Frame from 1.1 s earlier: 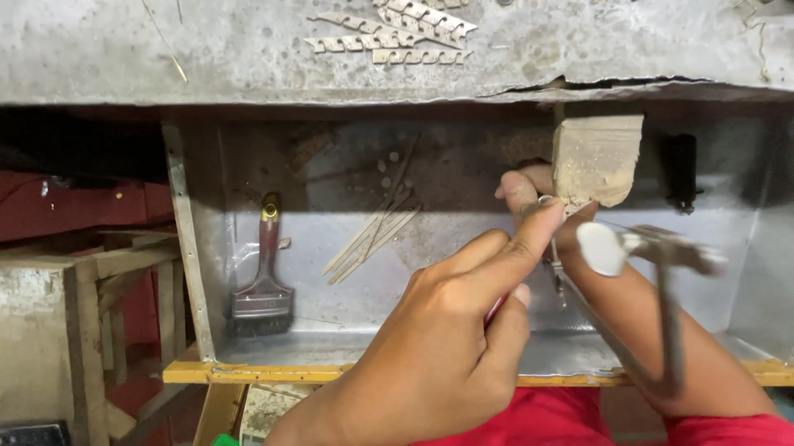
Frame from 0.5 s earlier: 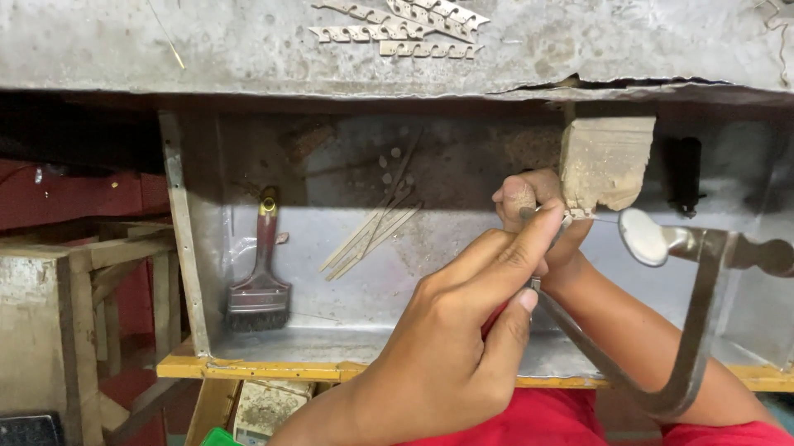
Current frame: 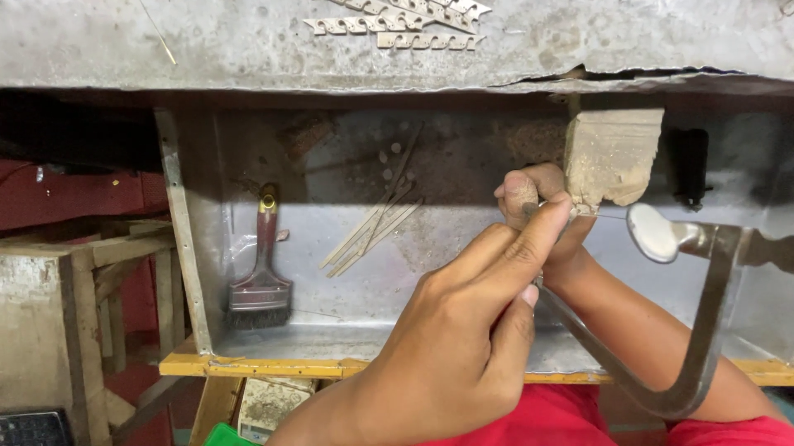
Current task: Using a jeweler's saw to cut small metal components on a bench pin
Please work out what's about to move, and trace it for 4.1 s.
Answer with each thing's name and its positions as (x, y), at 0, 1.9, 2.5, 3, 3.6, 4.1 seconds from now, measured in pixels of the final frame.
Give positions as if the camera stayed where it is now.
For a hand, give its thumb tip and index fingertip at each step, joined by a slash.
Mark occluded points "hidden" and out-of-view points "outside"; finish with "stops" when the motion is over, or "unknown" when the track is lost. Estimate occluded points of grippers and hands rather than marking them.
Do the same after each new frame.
jeweler's saw with steel frame: (710, 316) (743, 317) (753, 386) (651, 273) (634, 279) (663, 315)
small thin metal jewelry piece: (561, 230) (592, 225) (594, 221) (585, 241) (590, 262) (599, 232)
left hand: (525, 293)/(565, 206) (558, 305)/(579, 206) (558, 299)/(584, 206) (550, 305)/(578, 215) (559, 300)/(582, 218) (566, 300)/(590, 216)
right hand: (513, 176)/(505, 198) (571, 215)/(570, 209) (605, 172)/(572, 191) (519, 187)/(553, 212) (534, 197)/(567, 204) (541, 171)/(573, 199)

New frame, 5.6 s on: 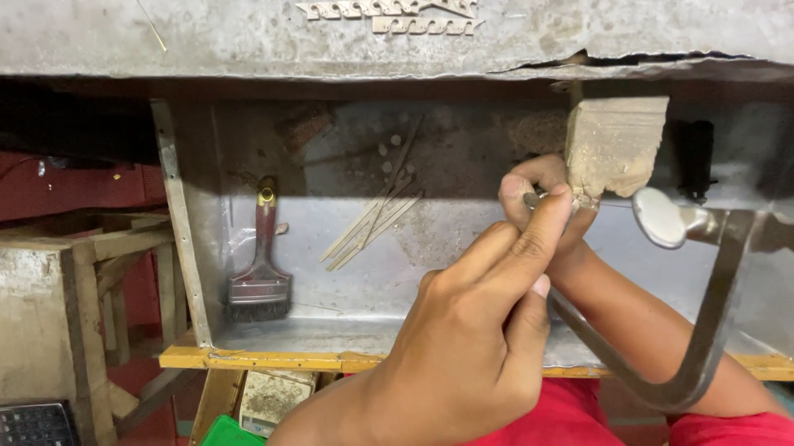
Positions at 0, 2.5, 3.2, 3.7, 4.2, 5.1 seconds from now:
jeweler's saw with steel frame: (717, 304) (637, 264) (686, 332) (626, 270) (703, 355) (661, 308)
small thin metal jewelry piece: (571, 213) (540, 196) (563, 246) (561, 253) (578, 242) (565, 244)
right hand: (511, 178)/(538, 215) (503, 178)/(521, 214) (512, 181)/(541, 209) (508, 173)/(517, 204) (547, 206)/(539, 221) (510, 172)/(519, 195)

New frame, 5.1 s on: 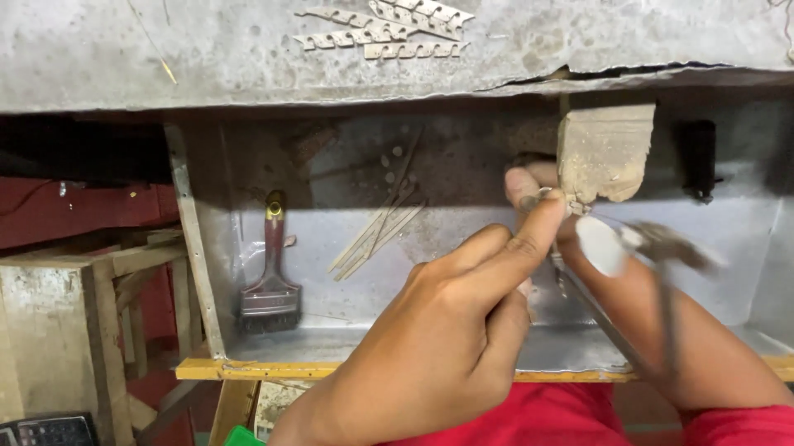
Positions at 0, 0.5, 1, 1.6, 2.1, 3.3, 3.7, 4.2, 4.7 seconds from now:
jeweler's saw with steel frame: (666, 310) (647, 282) (646, 287) (674, 291) (676, 292) (643, 268) (625, 258) (670, 295) (687, 284)
right hand: (510, 178)/(520, 200) (506, 179)/(519, 188) (508, 190)/(514, 195) (505, 182)/(541, 214) (498, 188)/(539, 216) (511, 193)/(542, 205) (500, 186)/(538, 220) (527, 192)/(539, 210) (515, 179)/(534, 211)

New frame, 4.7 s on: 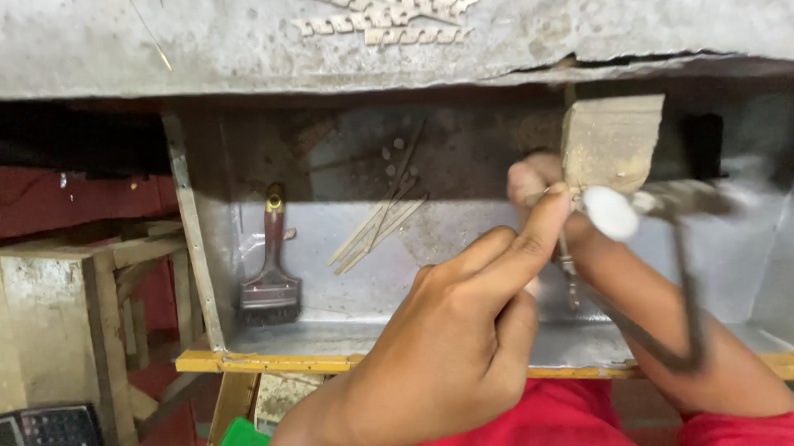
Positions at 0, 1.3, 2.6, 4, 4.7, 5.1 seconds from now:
jeweler's saw with steel frame: (689, 285) (625, 262) (706, 311) (613, 267) (602, 251) (602, 253)
left hand: (519, 295)/(565, 197) (506, 291)/(568, 210) (507, 289)/(570, 199) (493, 277)/(564, 209) (490, 276)/(559, 217) (491, 277)/(557, 219)
right hand: (517, 178)/(536, 210) (505, 193)/(516, 216) (511, 183)/(543, 203) (519, 192)/(526, 213) (506, 197)/(530, 216) (507, 198)/(529, 219)

